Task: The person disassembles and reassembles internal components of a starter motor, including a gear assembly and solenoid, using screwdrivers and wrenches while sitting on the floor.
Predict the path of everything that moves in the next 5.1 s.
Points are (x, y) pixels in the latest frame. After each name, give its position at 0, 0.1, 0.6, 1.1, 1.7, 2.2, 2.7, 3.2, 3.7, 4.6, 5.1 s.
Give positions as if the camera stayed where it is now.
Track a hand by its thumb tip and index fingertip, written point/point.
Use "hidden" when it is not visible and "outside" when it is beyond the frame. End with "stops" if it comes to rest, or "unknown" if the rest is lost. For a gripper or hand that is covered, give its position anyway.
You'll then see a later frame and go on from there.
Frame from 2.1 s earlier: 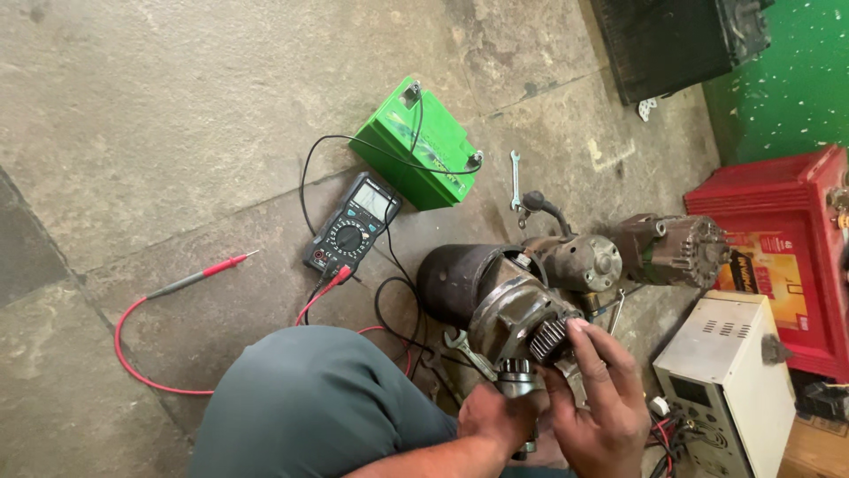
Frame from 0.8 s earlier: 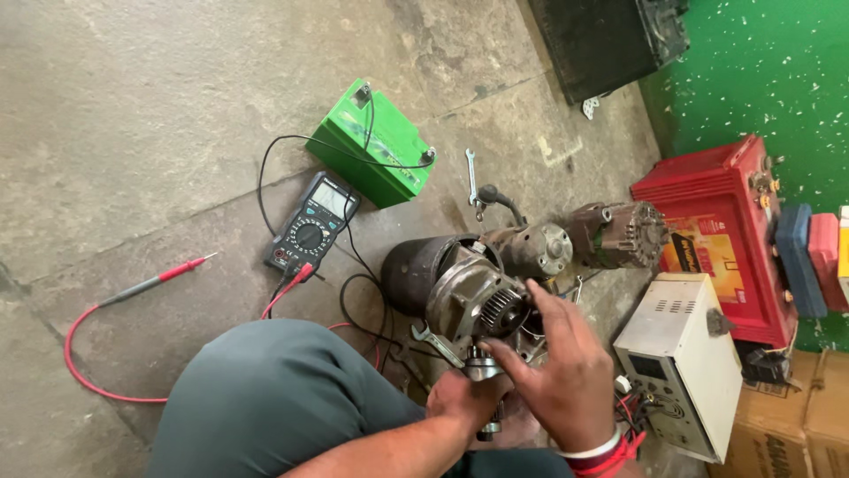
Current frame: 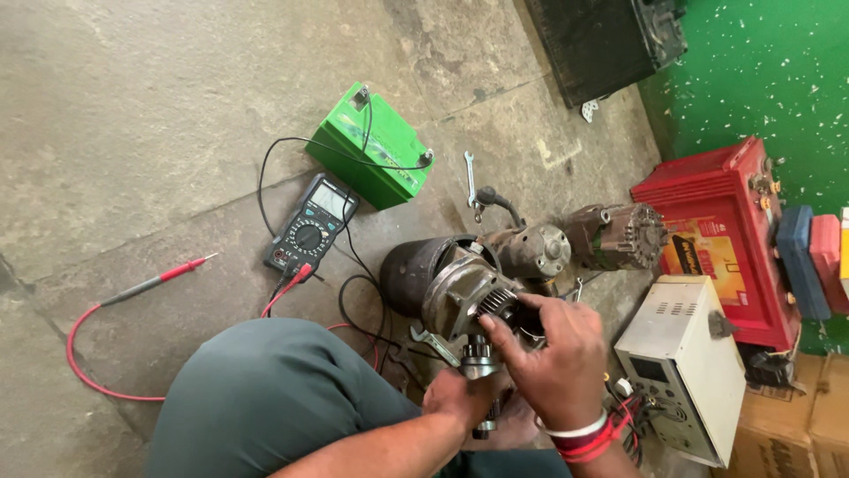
starter drive pinion assembly: (479, 370) (479, 370) (472, 401) (489, 387) (524, 428) outside (564, 389) (527, 426) (528, 421) (541, 427) (546, 388)
left hand: (505, 375)/(477, 388) (505, 373)/(472, 388) (490, 376)/(464, 388) (514, 385)/(510, 388) (523, 430)/(535, 433) (488, 475)/(506, 457) outside/(490, 444) (511, 414)/(540, 416) (561, 454)/(558, 426) (568, 470)/(565, 392) (561, 406)/(568, 416)
right hand: (485, 323)/(525, 294) (481, 329)/(524, 289) (471, 331)/(511, 286) (536, 369)/(521, 336) (585, 437)/(492, 341) (524, 455)/(500, 452) (638, 373)/(608, 371) (566, 475)/(564, 432) (532, 459)/(556, 411) (553, 469)/(555, 402) (547, 430)/(576, 390)

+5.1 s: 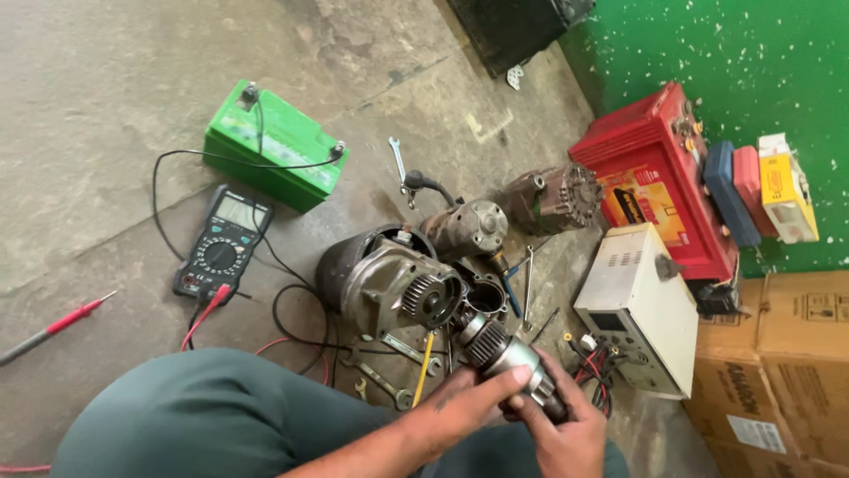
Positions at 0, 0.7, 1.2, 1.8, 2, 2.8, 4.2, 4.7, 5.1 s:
starter drive pinion assembly: (507, 358) (500, 335) (500, 331) (484, 318) (480, 317) (471, 308) (456, 305) (462, 313) (458, 306)
left hand: (517, 375)/(529, 382) (512, 349)/(520, 351) (511, 346)/(523, 344) (486, 329)/(507, 332) (489, 327)/(504, 338) (476, 320)/(508, 361) (371, 337)/(379, 205) (371, 343)/(383, 208) (372, 345)/(384, 207)
right hand: (516, 398)/(538, 353) (518, 363)/(533, 322) (515, 362)/(534, 318) (492, 357)/(518, 308) (491, 354)/(515, 305) (496, 344)/(509, 295) (495, 300)/(503, 355) (491, 357)/(528, 337) (499, 314)/(505, 354)

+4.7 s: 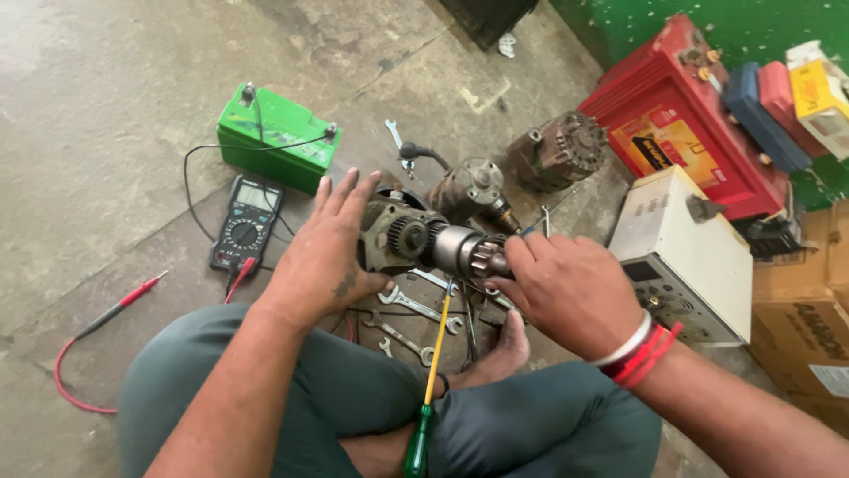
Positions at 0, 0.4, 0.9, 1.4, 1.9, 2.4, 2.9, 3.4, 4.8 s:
left hand: (384, 291)/(375, 168) (386, 292)/(375, 168) (382, 287)/(375, 171) (386, 289)/(375, 171) (389, 290)/(373, 168) (409, 303)/(371, 175) (410, 249)/(376, 164) (365, 138)/(363, 175) (396, 181)/(348, 216)
right hand: (494, 290)/(526, 266) (498, 250)/(514, 291) (501, 259)/(517, 302) (508, 284)/(529, 274) (542, 286)/(549, 244) (550, 197)/(516, 169) (505, 196)/(490, 183) (482, 200)/(480, 187) (478, 200)/(464, 189)

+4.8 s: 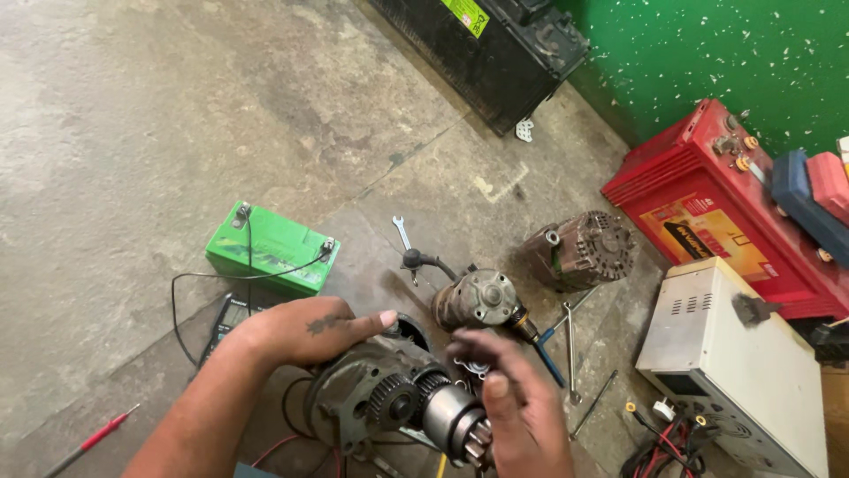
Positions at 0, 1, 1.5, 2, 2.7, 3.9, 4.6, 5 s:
cast metal nose housing: (475, 368) (475, 368) (475, 368) (475, 368) (487, 404) outside outside outside
left hand: (392, 322)/(340, 351) (340, 378)/(325, 336) (334, 310)/(264, 261) (338, 368)/(279, 314) (315, 408)/(311, 390) outside/(512, 474) outside outside
right hand: (482, 380)/(470, 340) (511, 391)/(511, 363) (509, 291)/(526, 276) (424, 465)/(434, 432) (484, 420)/(494, 391) outside/(682, 454) outside outside

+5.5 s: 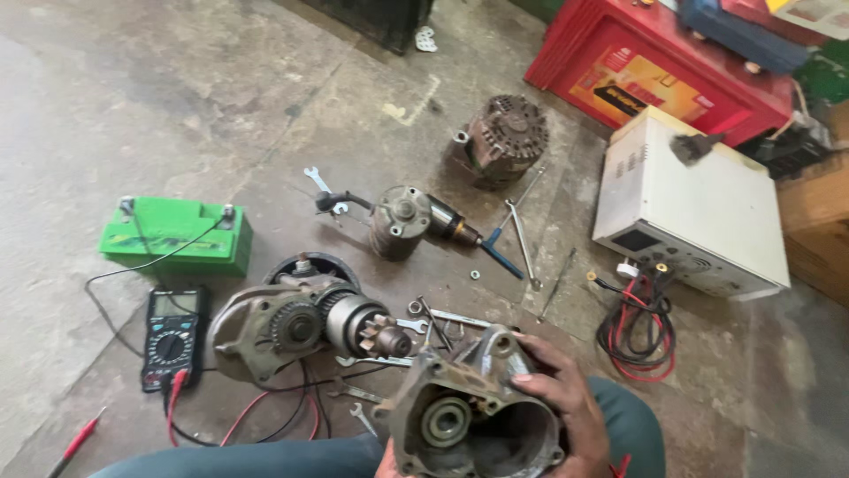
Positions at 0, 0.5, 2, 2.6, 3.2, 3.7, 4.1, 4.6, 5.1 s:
starter drive pinion assembly: (362, 327) (362, 327) (362, 327) (362, 327) (362, 327) (371, 339) (364, 339) (360, 309) (361, 315)
starter motor body with gear plate: (281, 323) (281, 323) (281, 323) (281, 323) (281, 323) (301, 314) (284, 318) (284, 299) (307, 299)
cast metal nose housing: (475, 412) (459, 422) (490, 353) (444, 296) (442, 289) (453, 310) stops
left hand: (429, 445)/(423, 380) (427, 428)/(435, 371) (397, 381)/(411, 366) (398, 380)/(390, 360) (373, 393)/(343, 359) (375, 366)/(366, 295) (376, 367)/(362, 296) (351, 347)/(332, 287) (349, 354)/(338, 293)
right hand: (519, 458)/(524, 372) (520, 467)/(517, 384) (491, 374)/(503, 320) (463, 325)/(468, 266) (436, 304)/(433, 262) (407, 369)/(412, 326) (391, 367)/(417, 337) (405, 315)/(394, 293) (417, 332)/(394, 310)

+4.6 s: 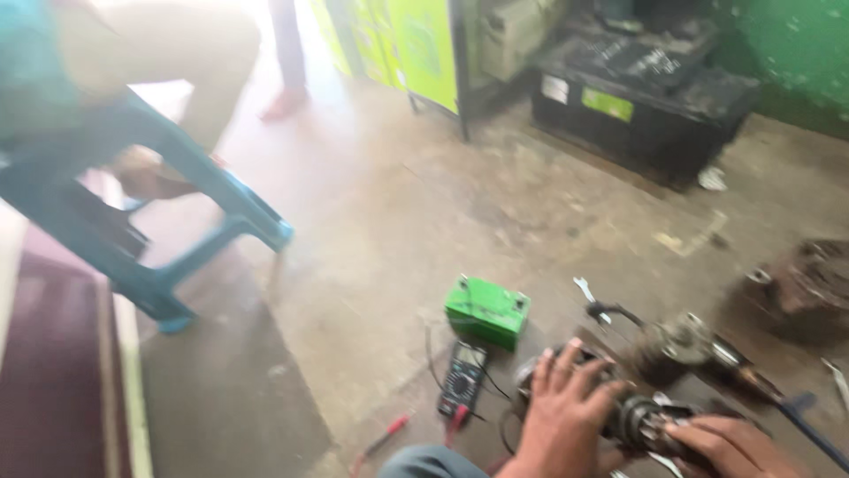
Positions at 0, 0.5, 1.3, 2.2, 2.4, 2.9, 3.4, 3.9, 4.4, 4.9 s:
starter drive pinion assembly: (639, 421) (645, 421) (678, 445) (702, 439) (720, 438) (744, 430) (768, 427) (735, 443) (739, 440) (769, 440)
starter motor body with gear plate: (573, 385) (590, 390) (590, 411) (597, 410) (591, 412) (587, 419) (574, 407) (580, 412) (583, 410) (575, 417)
left hand: (634, 450)/(625, 387) (631, 456)/(631, 394) (595, 428)/(582, 378) (586, 449)/(598, 395) (590, 460)/(587, 374) (539, 345)/(559, 364) (597, 428)/(567, 351) (593, 415)/(565, 352) (590, 410)/(562, 354) (583, 386)/(567, 356)
right hand: (685, 449)/(677, 420) (707, 471)/(682, 434) outside/(730, 446) outside/(774, 438) outside/(803, 435) (828, 470)/(838, 429) (837, 428)/outside outside/(817, 442) outside/(841, 458) outside

